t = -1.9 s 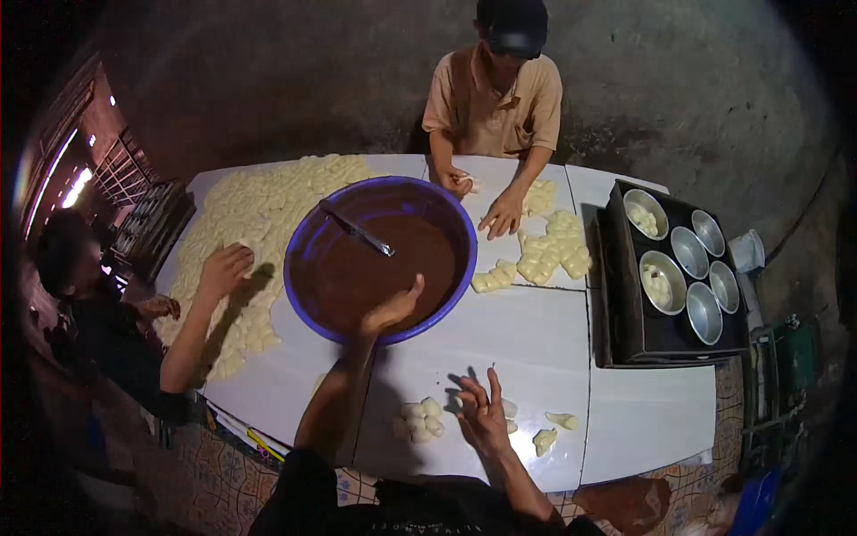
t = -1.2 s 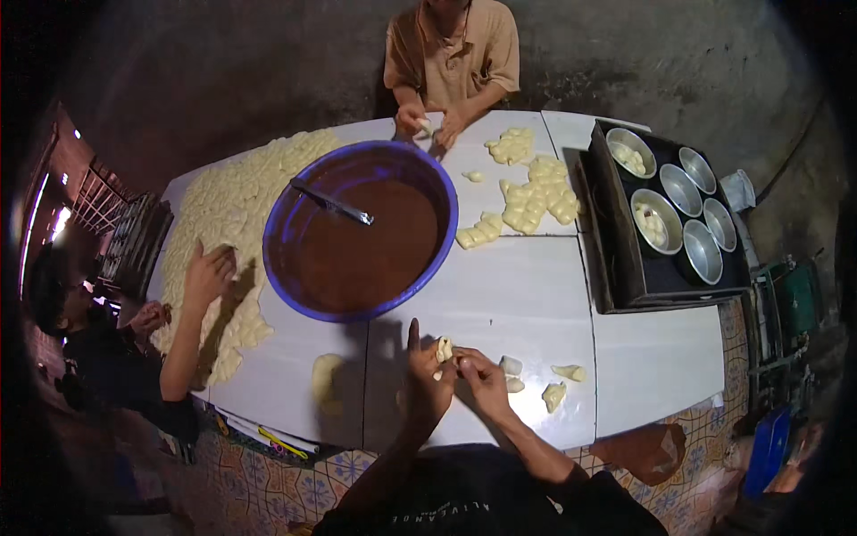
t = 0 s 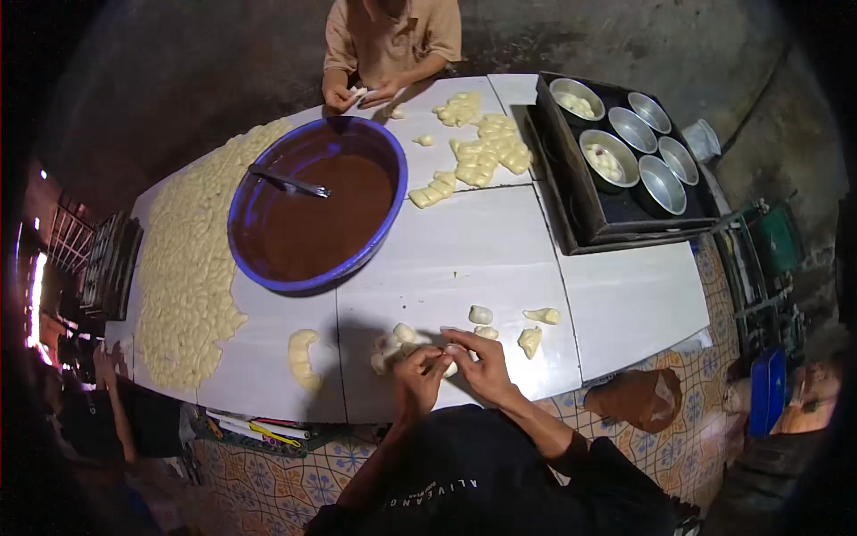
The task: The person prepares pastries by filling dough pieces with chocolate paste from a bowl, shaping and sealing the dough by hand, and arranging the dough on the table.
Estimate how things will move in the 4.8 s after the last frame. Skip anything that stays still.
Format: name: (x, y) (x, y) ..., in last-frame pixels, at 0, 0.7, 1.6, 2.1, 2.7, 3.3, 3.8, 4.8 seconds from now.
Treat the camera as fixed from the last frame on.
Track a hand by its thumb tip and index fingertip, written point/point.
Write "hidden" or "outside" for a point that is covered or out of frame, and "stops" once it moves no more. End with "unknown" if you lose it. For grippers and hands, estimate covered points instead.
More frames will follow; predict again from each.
pale dough piece: (450, 362) (475, 311) (480, 299) stops
pale dough piece: (530, 342) (530, 342) (530, 342) (473, 346) (460, 317) (386, 241) (440, 323) (502, 323)
left hand: (443, 352)/(439, 345) (395, 340)/(392, 329) (441, 356)/(443, 347) (455, 349)/(454, 329) (358, 311)/(443, 298) (366, 219)/(389, 236) (431, 332)/(426, 314) (433, 344)/(431, 327)
right hand: (446, 353)/(441, 330) (497, 311)/(477, 295) (491, 322)/(495, 313) (476, 349)/(473, 329) (459, 336)/(433, 291) (457, 299)/(450, 277) (444, 334)/(435, 316) (515, 332)/(520, 312)

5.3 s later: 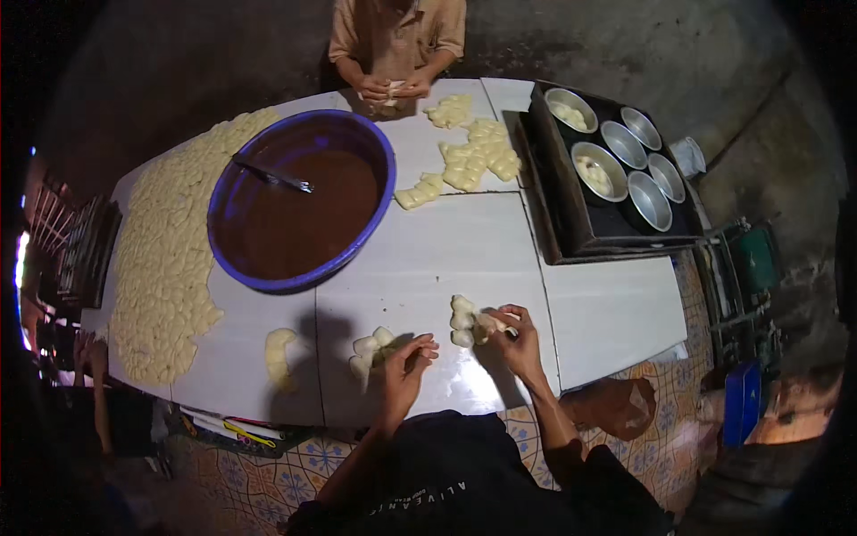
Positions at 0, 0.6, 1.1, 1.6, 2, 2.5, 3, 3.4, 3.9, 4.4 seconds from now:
tapered dough piece: (493, 323) (429, 329) (356, 237) (410, 306) (438, 349) (474, 334) hidden hidden hidden hidden
curved dough strip: (279, 358) (279, 358) (279, 358) (279, 358) (279, 358) (279, 358) (287, 355) (298, 335) (290, 367) (301, 377)
pale dough piece: hidden hidden hidden hidden hidden hidden hidden hidden (293, 332) (352, 350)
left hand: (429, 351)/(431, 337) (376, 325)/(417, 319) (356, 209)/(350, 222) (409, 314)/(405, 302) (431, 342)/(429, 343) (429, 355)/(428, 328) (277, 370)/(270, 366) (297, 344)/(277, 327) (292, 335)/(296, 331) (338, 348)/(346, 324)
right hand: (493, 327)/(492, 314) (420, 348)/(412, 295) (428, 332)/(441, 282) (425, 332)/(425, 303) (430, 349)/(427, 338) (469, 339)/(466, 319) (448, 307)/(439, 286) (305, 338)/(288, 320) (539, 289)/(547, 279) (358, 367)/(356, 346)

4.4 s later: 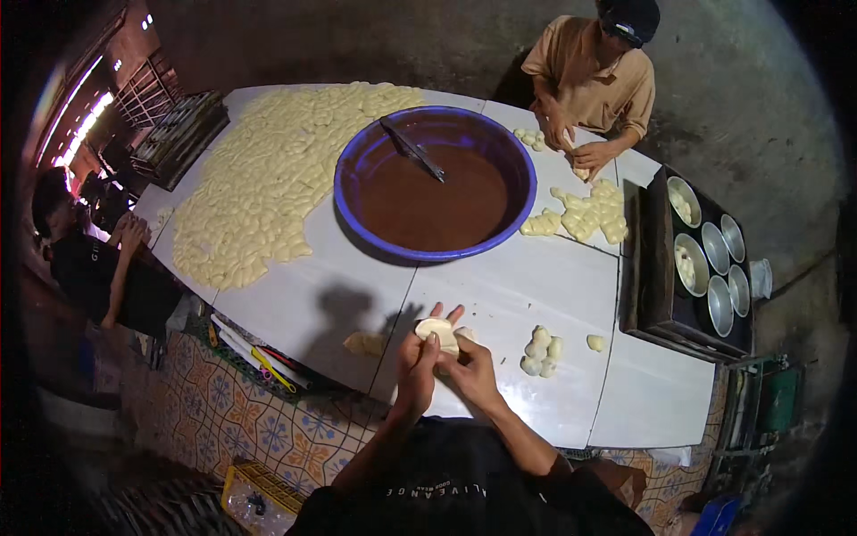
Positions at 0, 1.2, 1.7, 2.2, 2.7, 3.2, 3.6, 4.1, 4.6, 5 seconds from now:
cluster of filled dough rolls: (541, 352) (541, 352) (541, 352) (541, 352) (541, 352) (538, 351) (536, 350) (585, 330) (711, 302) (718, 308)
curved dough strip: (364, 344) (364, 344) (364, 344) (364, 344) (364, 344) (364, 344) (363, 341) (323, 336) (403, 344) (498, 347)
pale dough piece: (437, 335) (513, 346) (464, 239) (490, 323) (498, 368) (518, 344) hidden hidden hidden hidden
left hand: (431, 328)/(442, 310) (471, 341)/(510, 328) (470, 206)/(458, 240) (481, 317)/(485, 313) (498, 358)/(493, 358) (480, 357)/(476, 339) (376, 345)/(358, 329) (320, 328)/(327, 324) (390, 311)/(394, 294) (468, 321)/(483, 313)
right hand: (434, 352)/(437, 333) (501, 354)/(499, 307) (526, 338)/(522, 304) (489, 341)/(493, 322) (501, 361)/(499, 353) (526, 351)/(516, 312) (533, 377)/(536, 332) (599, 313)/(584, 301) (721, 289)/(723, 295) (553, 340)/(563, 309)

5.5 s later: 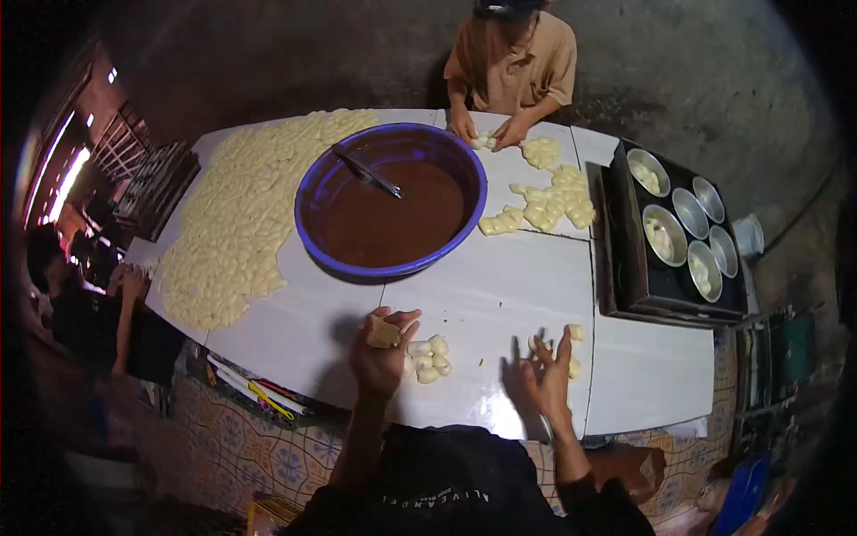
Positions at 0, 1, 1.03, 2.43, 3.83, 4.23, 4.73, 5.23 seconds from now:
curved dough strip: (384, 331) (472, 341) (482, 326) (459, 369) hidden hidden (499, 340) (499, 340)
small dough piece: (537, 346) (538, 346) (538, 346) (538, 346) (459, 349) (417, 227) (457, 310) (463, 351)
left hand: (363, 321)/(382, 309) (415, 328)/(458, 329) (405, 320)/(469, 324) (459, 358)/(458, 357) (458, 349)/(457, 340) (402, 213)/(416, 231) (412, 272)/(455, 288) (462, 351)/(460, 343)
right hand: (525, 361)/(534, 337) (453, 352)/(448, 319) (467, 347)/(458, 309) (464, 364)/(460, 356) (462, 344)/(450, 326) (489, 329)/(479, 288) (465, 324)/(454, 320) (472, 347)/(472, 334)

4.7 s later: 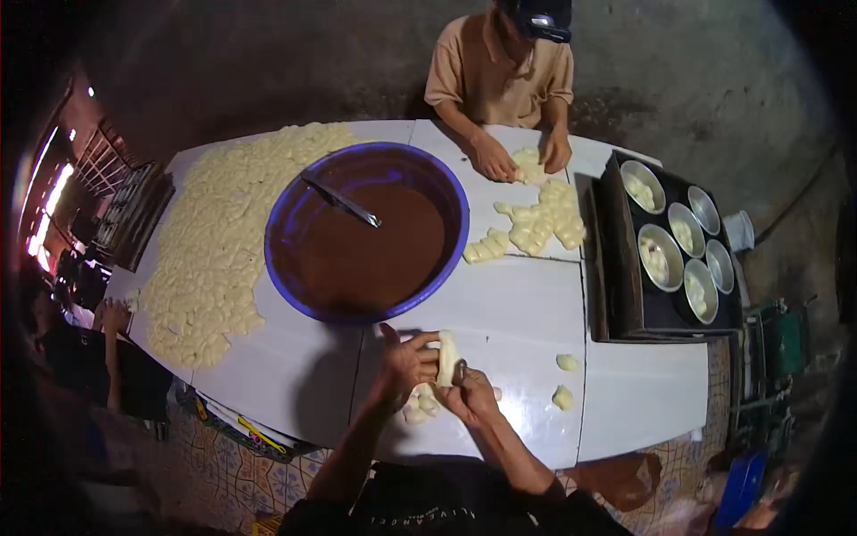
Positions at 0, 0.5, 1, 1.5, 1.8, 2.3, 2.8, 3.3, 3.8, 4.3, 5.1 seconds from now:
small dough piece: (566, 362) (566, 362) (566, 362) (566, 362) (566, 362) (566, 362) (566, 362) (566, 362) (566, 362) (566, 362) (467, 398)
small dough piece: (562, 398) (562, 398) (562, 398) (568, 393) (481, 401) (472, 387) (410, 290) (434, 371) (464, 418) (492, 367) hidden
small dough piece: (446, 356) (454, 400) (466, 431) (489, 395) hidden hidden hidden hidden hidden hidden hidden
left hand: (396, 321)/(443, 330) (453, 397)/(451, 387) (469, 422)/(457, 392) (429, 402)/(430, 391) (470, 405)/(470, 382) (411, 376)/(460, 368) (414, 273)/(399, 290) (438, 377)/(435, 359) (461, 401)/(455, 395) (438, 389)/(437, 378) (464, 389)/(468, 379)
right hand: (455, 365)/(443, 360) (463, 394)/(462, 381) (471, 420)/(460, 398) (560, 393)/(561, 377) (490, 394)/(488, 377) (464, 403)/(448, 349) (472, 375)/(471, 337) (452, 388)/(447, 369) (468, 400)/(466, 387) (506, 362)/(501, 345) (468, 391)/(465, 380)

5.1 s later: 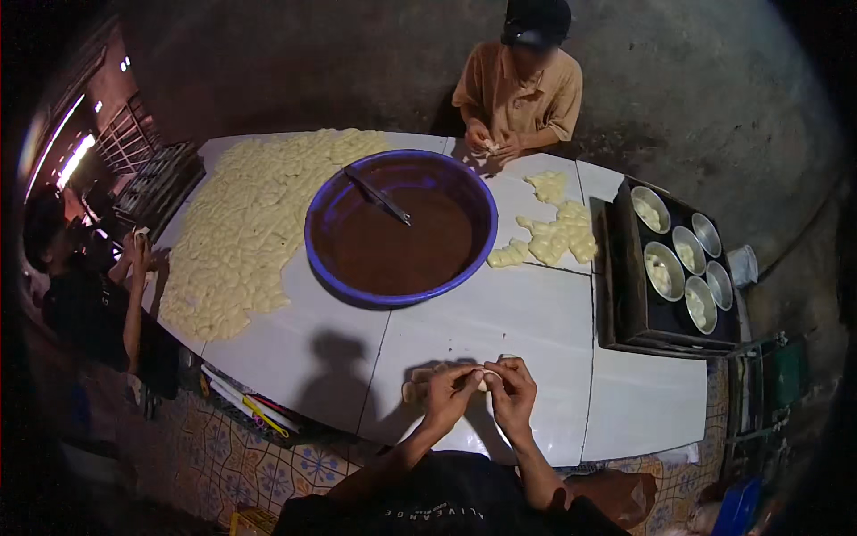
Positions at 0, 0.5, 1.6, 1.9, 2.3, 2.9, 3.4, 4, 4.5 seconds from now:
small dough piece: (483, 381) (486, 349) (467, 373) (475, 400) (544, 379) hidden hidden hidden hidden
pale dough lump: hidden hidden hidden hidden hidden (267, 306) (287, 313) (408, 379) (443, 384)
left hand: (481, 371)/(484, 364) (406, 321)/(472, 324) (465, 374)/(464, 359) (471, 387)/(467, 387) (434, 379)/(428, 367) (274, 318)/(253, 302) (280, 318)/(269, 307) (415, 394)/(403, 364) (430, 368)/(444, 367)
right hand: (484, 374)/(482, 365) (463, 385)/(474, 333) (477, 370)/(477, 355) (475, 393)/(475, 381) (538, 382)/(549, 365) (333, 330)/(327, 323) (288, 300)/(290, 302) (422, 374)/(430, 357) (521, 400)/(529, 380)

